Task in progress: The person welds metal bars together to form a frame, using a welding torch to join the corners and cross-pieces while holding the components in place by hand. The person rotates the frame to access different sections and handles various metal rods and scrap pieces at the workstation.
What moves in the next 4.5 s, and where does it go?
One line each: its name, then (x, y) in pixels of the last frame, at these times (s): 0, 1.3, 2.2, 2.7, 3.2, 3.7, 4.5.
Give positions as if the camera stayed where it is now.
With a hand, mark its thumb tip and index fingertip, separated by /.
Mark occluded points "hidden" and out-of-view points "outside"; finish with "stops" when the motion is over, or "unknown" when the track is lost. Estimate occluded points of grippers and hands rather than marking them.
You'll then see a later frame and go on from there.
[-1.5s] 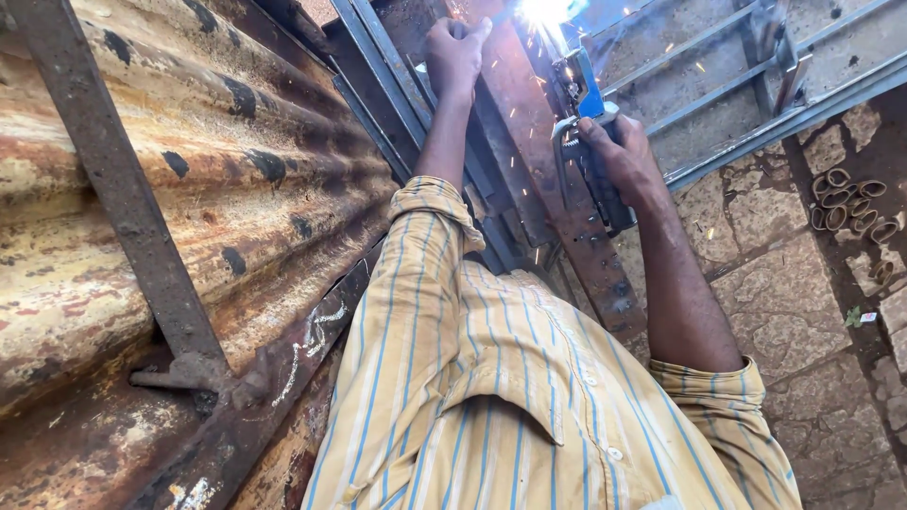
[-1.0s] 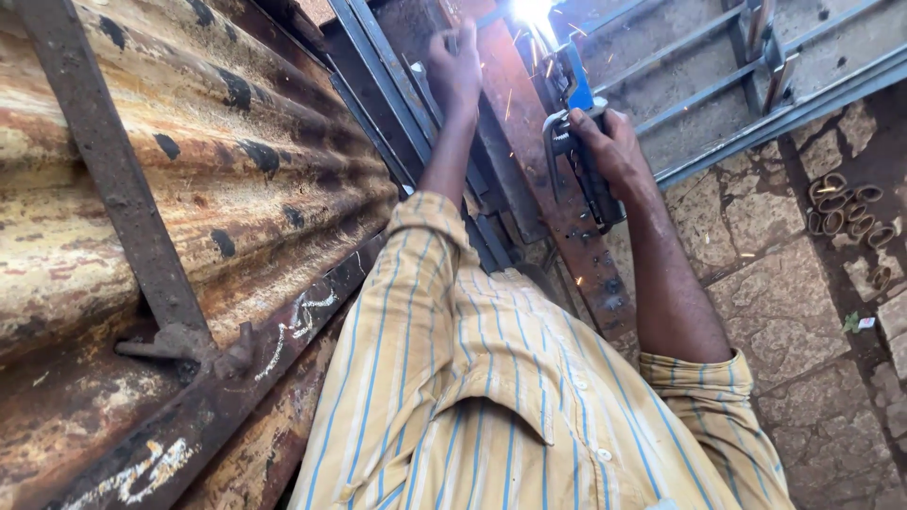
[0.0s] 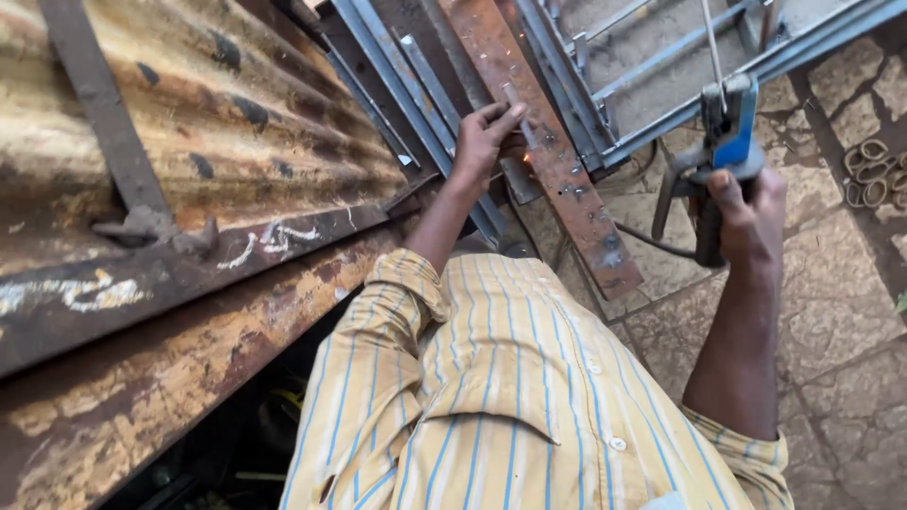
blue and black welding electrode holder: (726, 163) (652, 269) (618, 243) (604, 219) (610, 210) stops
short thin metal bar: (519, 116) (554, 133) (556, 124) stops
left hand: (521, 108)/(527, 110) (539, 149)/(535, 143) (535, 132)/(522, 123) (542, 131)/(523, 128) stops
right hand: (714, 173)/(702, 165) (632, 285)/(643, 268) (595, 263)/(618, 240) (581, 236)/(614, 221) (597, 229)/(611, 230) (584, 236)/(615, 224) (587, 232)/(622, 221)

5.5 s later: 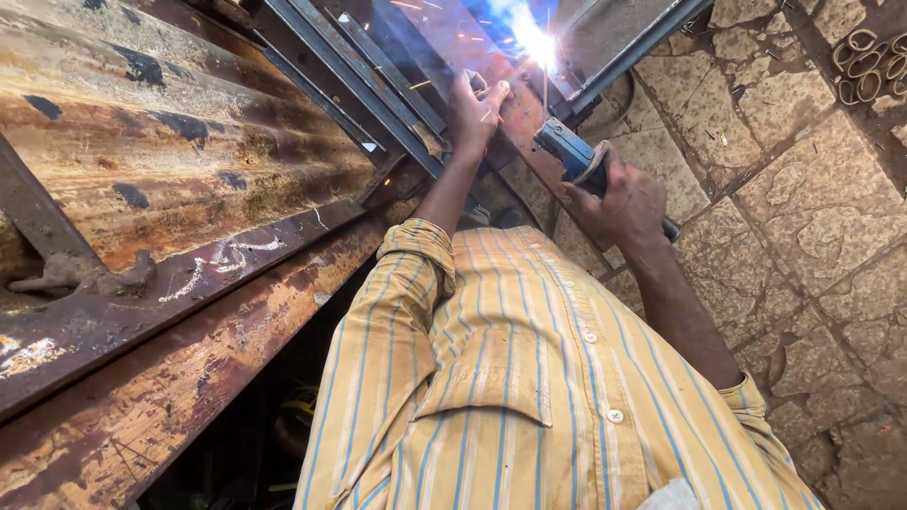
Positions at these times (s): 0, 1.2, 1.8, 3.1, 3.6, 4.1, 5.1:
blue and black welding electrode holder: (591, 170) (595, 165) (594, 156) (632, 144) (646, 142) (771, 167) (422, 112)
short thin metal bar: (516, 76) (519, 83) (519, 82) hidden hidden hidden (494, 97)
right hand: (563, 190)/(607, 149) (561, 188)/(616, 149) (574, 178)/(593, 162) (631, 134)/(621, 147) (641, 122)/(637, 124) (830, 155)/(768, 148) (411, 144)/(432, 115)

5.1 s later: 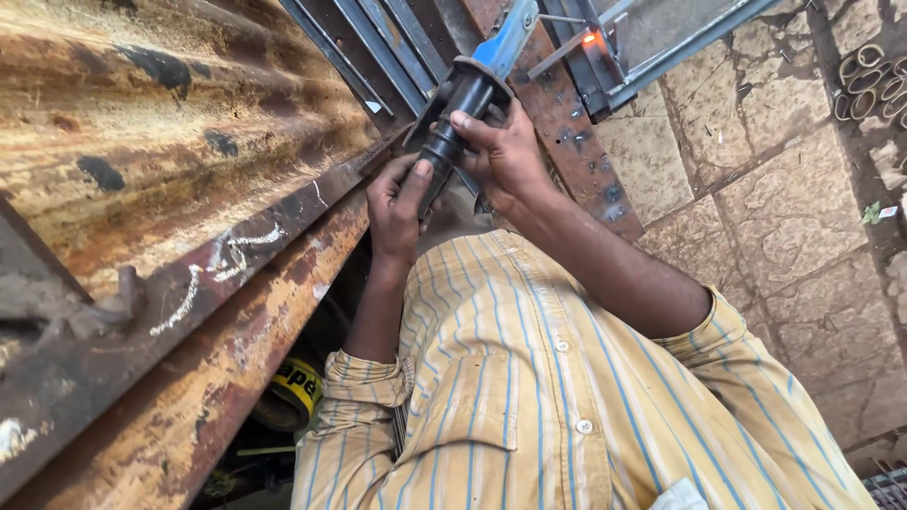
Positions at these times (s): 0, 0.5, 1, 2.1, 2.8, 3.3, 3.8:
blue and black welding electrode holder: (478, 82) (463, 68) (473, 62) (498, 47) outside outside outside
left hand: (422, 164)/(435, 158) (420, 131)/(419, 127) (430, 123)/(416, 117) (449, 107)/(433, 94) outside outside outside
right hand: (458, 119)/(481, 84) (451, 96)/(461, 72) (466, 89)/(470, 72) (497, 68)/(488, 56) (484, 201)/(512, 136) (507, 189)/(537, 132) (506, 191)/(534, 136)

